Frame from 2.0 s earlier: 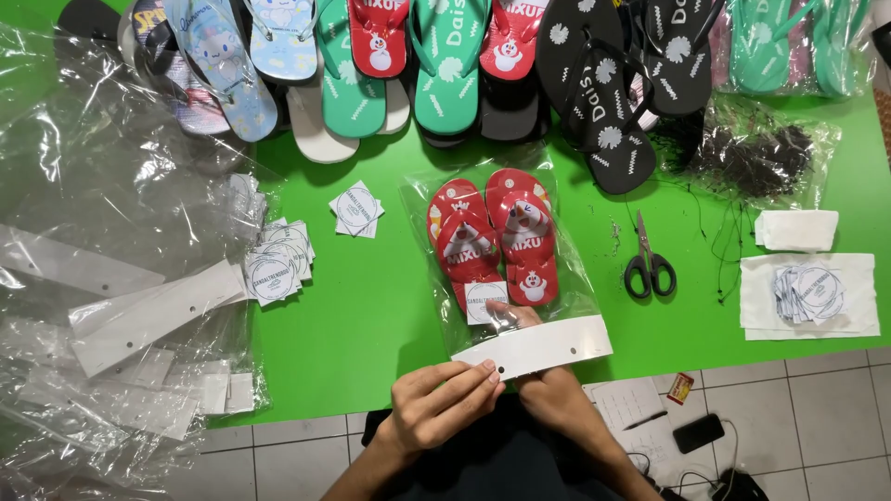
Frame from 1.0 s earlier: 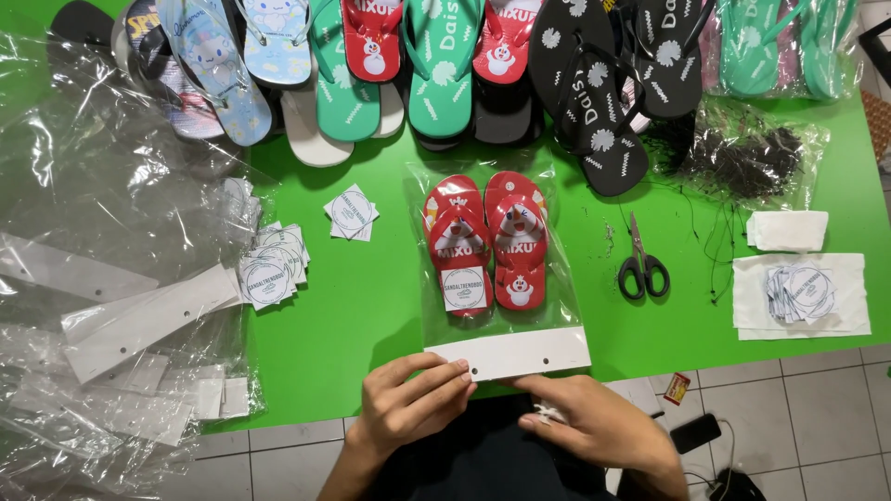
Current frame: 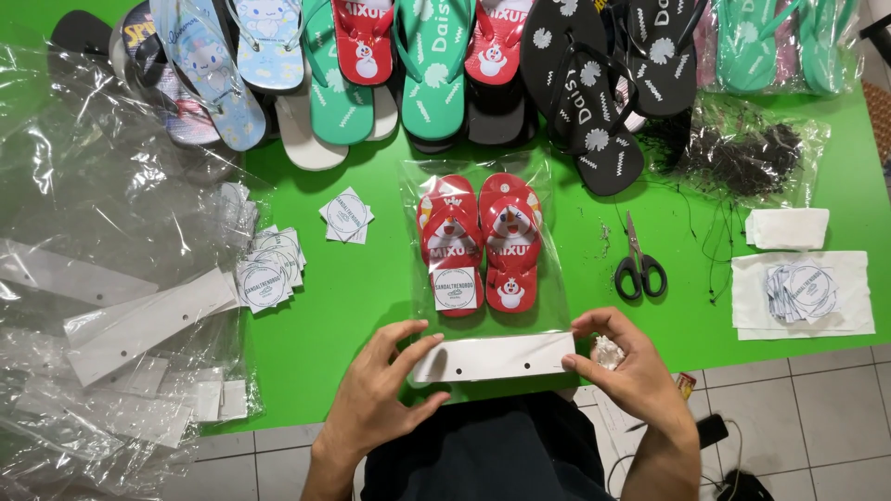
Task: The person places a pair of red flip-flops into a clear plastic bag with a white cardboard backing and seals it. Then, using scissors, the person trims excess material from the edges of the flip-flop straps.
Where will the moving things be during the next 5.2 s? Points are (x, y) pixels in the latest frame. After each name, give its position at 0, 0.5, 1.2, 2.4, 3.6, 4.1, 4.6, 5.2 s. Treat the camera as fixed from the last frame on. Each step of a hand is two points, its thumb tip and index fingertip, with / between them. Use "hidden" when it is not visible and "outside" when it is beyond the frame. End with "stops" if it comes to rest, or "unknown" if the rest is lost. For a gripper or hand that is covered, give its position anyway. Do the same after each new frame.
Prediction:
clear plastic bag of red flip-flops with white header: (486, 276) (483, 285) (487, 283) (457, 298) (444, 330) (446, 337) (446, 338) (439, 336)
crumpled white tissue: (607, 354) (611, 361) (600, 348) (547, 240) (441, 302) (477, 239) (463, 285) (476, 256)
square white label with round logo: (455, 288) (453, 308) (450, 312) hidden hidden hidden hidden hidden
left hand: (446, 395)/(434, 336) (426, 382)/(427, 366) (478, 386)/(464, 353) (408, 309)/(405, 249) (415, 357)/(382, 266) (410, 361)/(382, 283) (415, 362)/(386, 275) (399, 361)/(378, 285)
right hand: (566, 361)/(573, 330) (575, 370)/(565, 348) (559, 349)/(575, 323) (543, 253)/(569, 209) (461, 310)/(449, 286) (487, 250)/(480, 232) (486, 285)/(460, 281) (488, 264)/(475, 256)

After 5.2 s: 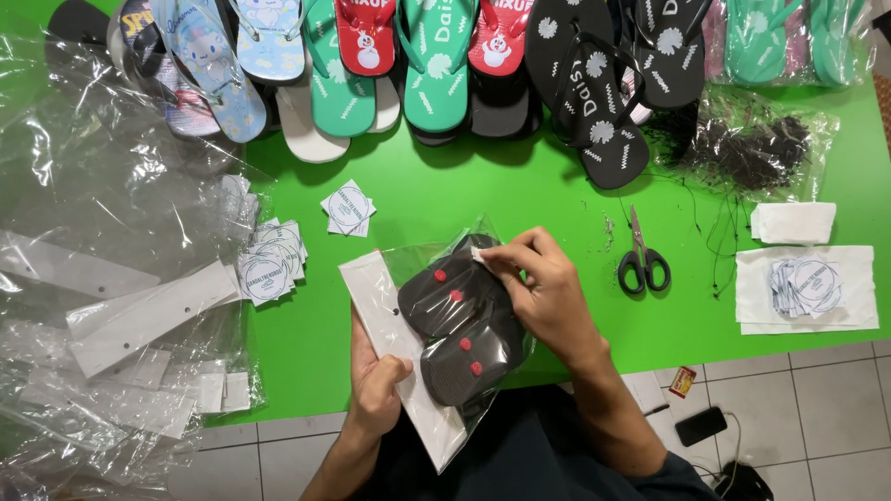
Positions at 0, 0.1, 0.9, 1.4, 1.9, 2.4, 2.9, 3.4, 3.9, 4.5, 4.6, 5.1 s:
clear plastic bag of red flip-flops with white header: (443, 335) (443, 334) (442, 335) (441, 340) (439, 340) (455, 287) (449, 291) (448, 291) (431, 289) stops
crumpled white tissue: (480, 255) (491, 244) (452, 270) (456, 238) (478, 226) (473, 288) (484, 286) (434, 368) (521, 254) (511, 291) (546, 288) (560, 303)
left hand: (402, 361)/(382, 284) (403, 361)/(383, 287) (404, 364)/(382, 287) (397, 342)/(386, 281) (381, 327)/(393, 289) (434, 371)/(411, 296) (434, 377)/(398, 304) (428, 377)/(397, 306) (413, 368)/(378, 303) (407, 364)/(376, 302) stops
right hand: (492, 263)/(480, 254) (506, 257)/(498, 242) (474, 280)/(462, 260) (478, 258)/(465, 235) (494, 241)/(485, 226) (488, 306)/(483, 284) (502, 307)/(494, 280) (462, 376)/(441, 366) (538, 271)/(531, 255) (525, 309)/(525, 291) (546, 300)/(549, 273) (559, 310)/(538, 298)

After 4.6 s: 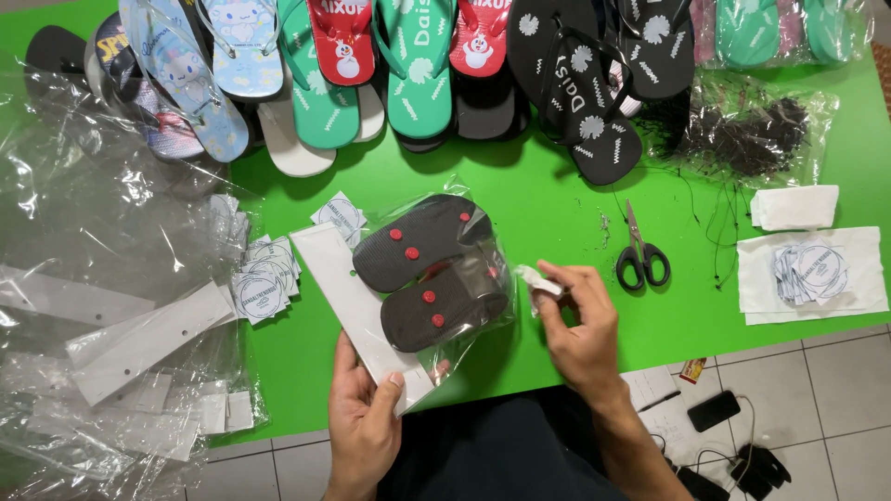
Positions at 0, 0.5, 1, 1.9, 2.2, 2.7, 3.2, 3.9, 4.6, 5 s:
clear plastic bag of red flip-flops with white header: (414, 287) (417, 289) (422, 291) (422, 295) (425, 295) (427, 299) (425, 299) (427, 296) (428, 291) (436, 289)
crumpled white tissue: (539, 283) (555, 297) (572, 285) (484, 282) (492, 257) (502, 241) (497, 240) (465, 296) (536, 278) (451, 346)
left hand: (398, 369)/(368, 310) (392, 372)/(364, 308) (396, 373)/(368, 313) (420, 389)/(384, 325) (422, 390)/(388, 326) (418, 392)/(385, 328) (417, 393)/(384, 328) (423, 387)/(393, 320) (429, 386)/(384, 322) (446, 390)/(396, 316)
right hand: (540, 295)/(542, 267) (554, 304)/(533, 293) (546, 291)/(545, 298) (497, 295)/(496, 269) (507, 272)/(507, 251) (519, 255)/(517, 237) (515, 259)/(509, 237) (487, 313)/(476, 290) (549, 292)/(546, 271) (476, 347)/(459, 336)

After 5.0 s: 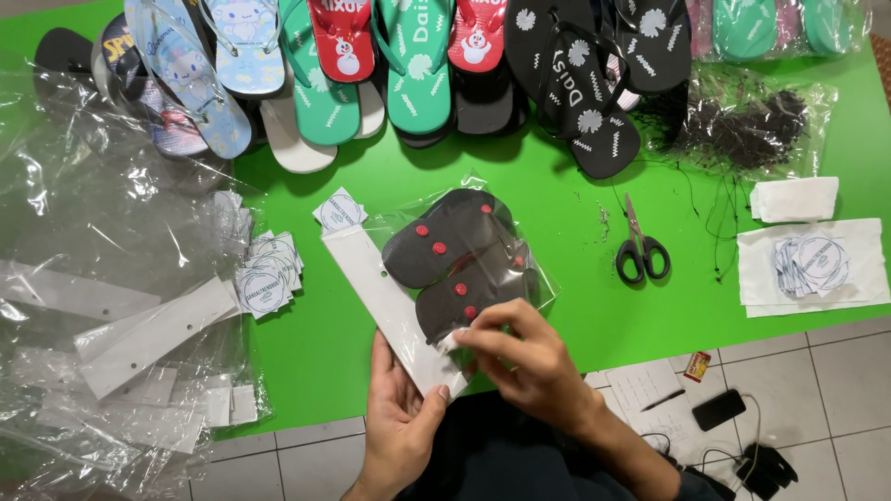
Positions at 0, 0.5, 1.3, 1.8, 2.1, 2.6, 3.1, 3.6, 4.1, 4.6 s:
clear plastic bag of red flip-flops with white header: (436, 285) (425, 286) (436, 282) (417, 291) (428, 287) (417, 292) (420, 293) (418, 292) (409, 287) (406, 287)
crumpled white tissue: (451, 341) (513, 285) (435, 352) (440, 273) (373, 309) (440, 267) (515, 227) (508, 239) (487, 296) (475, 313)
left hand: (446, 385)/(396, 313) (438, 388)/(385, 317) (443, 390)/(390, 318) (442, 394)/(385, 318) (438, 390)/(392, 320) (433, 392)/(385, 321) (423, 393)/(375, 322) (420, 389)/(371, 320) (422, 386)/(367, 316) (417, 385)/(365, 315)
right hand: (476, 343)/(458, 332) (528, 301)/(529, 283) (459, 361)/(436, 349) (462, 288)/(447, 265) (402, 311)/(381, 304) (459, 282)/(449, 262) (526, 241)/(520, 225) (522, 250)/(516, 234) (504, 310)/(499, 290) (489, 326)/(489, 310)

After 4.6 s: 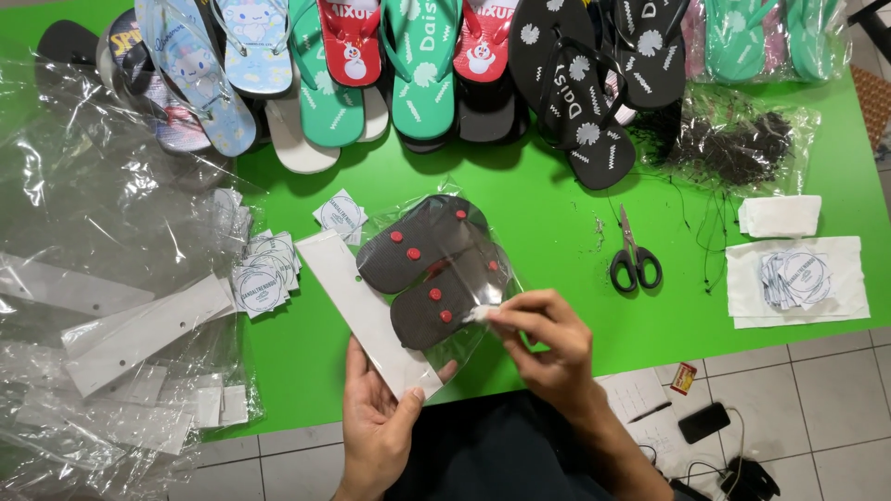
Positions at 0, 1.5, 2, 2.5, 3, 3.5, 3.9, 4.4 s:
clear plastic bag of red flip-flops with white header: (412, 287) (408, 287) (400, 290) (406, 298) (415, 315) stops
crumpled white tissue: (479, 315) (466, 313) (502, 267) (464, 252) (440, 232) (459, 225) (474, 211) (483, 205)
left hand: (422, 383)/(370, 313) (418, 385)/(363, 318) (407, 388)/(359, 320) (400, 398)/(357, 326) (401, 413)/(365, 331) (397, 414)/(369, 335) stops
right hand: (492, 327)/(493, 312) (479, 325)/(475, 307) (515, 276)/(511, 263) (475, 260)/(466, 245) (454, 244)/(445, 227) (479, 228)/(464, 223) (488, 216)/(477, 206) (495, 215)/(489, 203)

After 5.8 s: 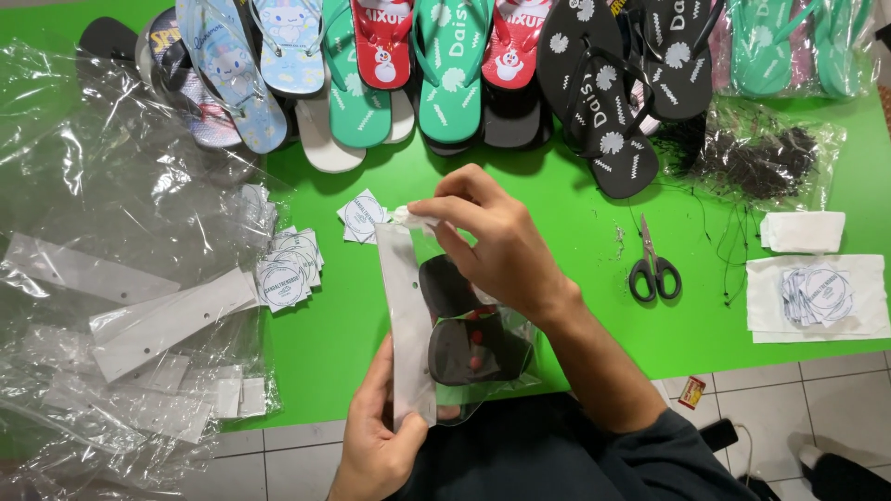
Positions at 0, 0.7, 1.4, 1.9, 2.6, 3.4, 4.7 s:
clear plastic bag of red flip-flops with white header: (454, 320) (451, 319) (436, 293) (506, 273) (514, 310) (506, 317) (511, 299)
crumpled white tissue: (412, 217) (476, 196) (625, 236) (637, 223) stops
square white label with round logo: hidden hidden hidden (452, 289) (464, 287) (458, 280) (474, 270)
left hand: (425, 409)/(408, 323) (407, 412)/(401, 325) (393, 374)/(374, 295) (415, 361)/(476, 326) (469, 417)/(517, 429) (434, 402)/(402, 346) (445, 399)/(410, 359)
right hand: (436, 216)/(413, 207) (479, 208)/(473, 187) (625, 245)/(627, 208) (541, 324)/(511, 275) (646, 314)/(557, 287) (587, 412)/(561, 298) (583, 371)/(591, 348)

